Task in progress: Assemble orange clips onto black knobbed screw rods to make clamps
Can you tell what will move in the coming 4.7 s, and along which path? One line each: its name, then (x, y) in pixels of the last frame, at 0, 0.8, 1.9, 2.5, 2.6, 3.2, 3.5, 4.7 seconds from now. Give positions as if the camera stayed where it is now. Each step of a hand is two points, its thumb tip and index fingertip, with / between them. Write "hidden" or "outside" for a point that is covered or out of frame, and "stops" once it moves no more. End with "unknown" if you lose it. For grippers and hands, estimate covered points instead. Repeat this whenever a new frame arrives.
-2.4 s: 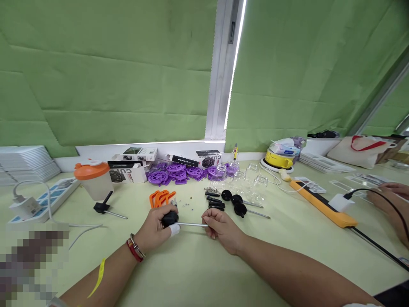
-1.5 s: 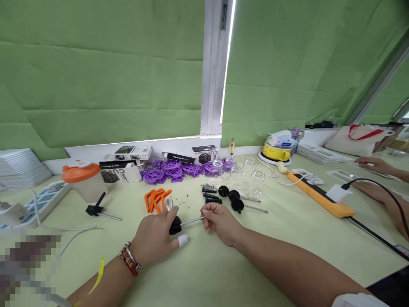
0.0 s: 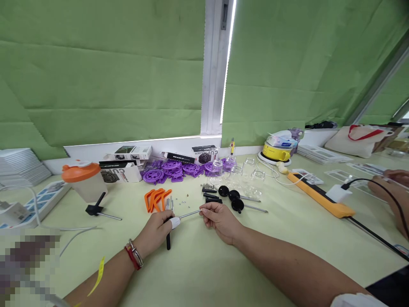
left hand: (179, 218)/(174, 228) (178, 218)/(174, 227) (178, 215)/(173, 224) (179, 215)/(172, 226) (179, 215)/(172, 225) (179, 214)/(172, 225) (179, 215)/(172, 225) (180, 221)/(177, 221)

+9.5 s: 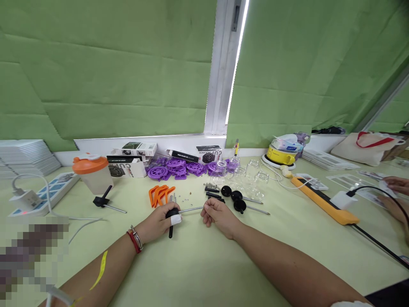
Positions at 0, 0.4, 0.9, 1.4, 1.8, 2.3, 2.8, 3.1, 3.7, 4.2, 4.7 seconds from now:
black knobbed screw rod with handle: (178, 211) (177, 211) (178, 212) (177, 212) (177, 212) (180, 219) (214, 205) (250, 195) (251, 202) (253, 203) (254, 203)
black knobbed screw rod with handle: (104, 202) (104, 202) (104, 202) (104, 202) (104, 202) (104, 202) (104, 202) (98, 201) (116, 198) (129, 196) (129, 199)
left hand: (183, 217)/(180, 216) (183, 216)/(180, 216) (183, 216)/(180, 217) (182, 217)/(180, 218) (182, 216)/(180, 217) (187, 227)/(183, 225) (159, 195)/(155, 185) (134, 193)/(122, 189) (125, 195)/(116, 191) (134, 197)/(131, 193) (130, 204)/(132, 195)
right hand: (203, 204)/(205, 210) (204, 202)/(205, 212) (203, 205)/(205, 210) (203, 206)/(205, 212) (203, 205)/(204, 211) (198, 224)/(191, 221) (227, 203)/(223, 206) (261, 197)/(257, 197) (265, 205)/(261, 203) (231, 190)/(227, 192) (196, 194)/(193, 197)

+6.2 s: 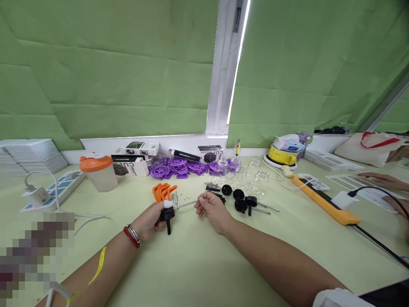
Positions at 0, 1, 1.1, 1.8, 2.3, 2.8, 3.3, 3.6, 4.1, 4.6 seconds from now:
left hand: (173, 202)/(173, 211) (178, 209)/(174, 214) stops

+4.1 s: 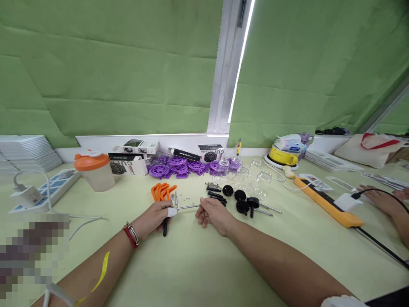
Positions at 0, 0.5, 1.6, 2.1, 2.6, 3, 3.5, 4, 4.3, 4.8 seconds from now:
right hand: (200, 196)/(201, 209) (198, 200)/(201, 207) (200, 198)/(201, 206) (199, 201)/(201, 207) (198, 200)/(200, 205) (198, 202)/(200, 208) (198, 199)/(200, 207) (196, 204)/(200, 209) (195, 203)/(200, 209) (194, 216)/(189, 216)

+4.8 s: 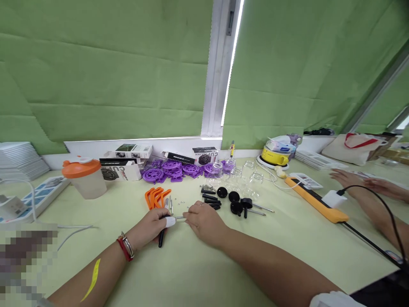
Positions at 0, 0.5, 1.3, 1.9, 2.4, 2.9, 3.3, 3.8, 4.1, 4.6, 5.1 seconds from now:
black knobbed screw rod with handle: (174, 220) (216, 183) (239, 188) (241, 194) (241, 199) stops
bunch of black plastic handle tubes: (212, 200) (212, 200) (212, 200) (212, 200) (212, 200) (203, 191) (204, 199) (200, 210) (187, 223) (176, 225) (189, 225)
left hand: (177, 220)/(171, 226) (182, 225)/(177, 229) (183, 226)/(178, 229) (183, 227)/(177, 230) (183, 227)/(178, 229) (182, 229)/(178, 230) (181, 229)/(178, 230) (181, 228)/(178, 230) (176, 218)/(175, 220) (171, 223)/(178, 224) (169, 222)/(175, 223)
right hand: (189, 220)/(184, 220) (228, 187)/(226, 192) (250, 196)/(248, 200) (255, 201)/(252, 203) (244, 189)/(239, 187) (197, 198)/(206, 187) (200, 205)/(207, 193) (197, 223)/(202, 205) (182, 242)/(189, 218) (162, 247)/(178, 219) (154, 250)/(173, 219)

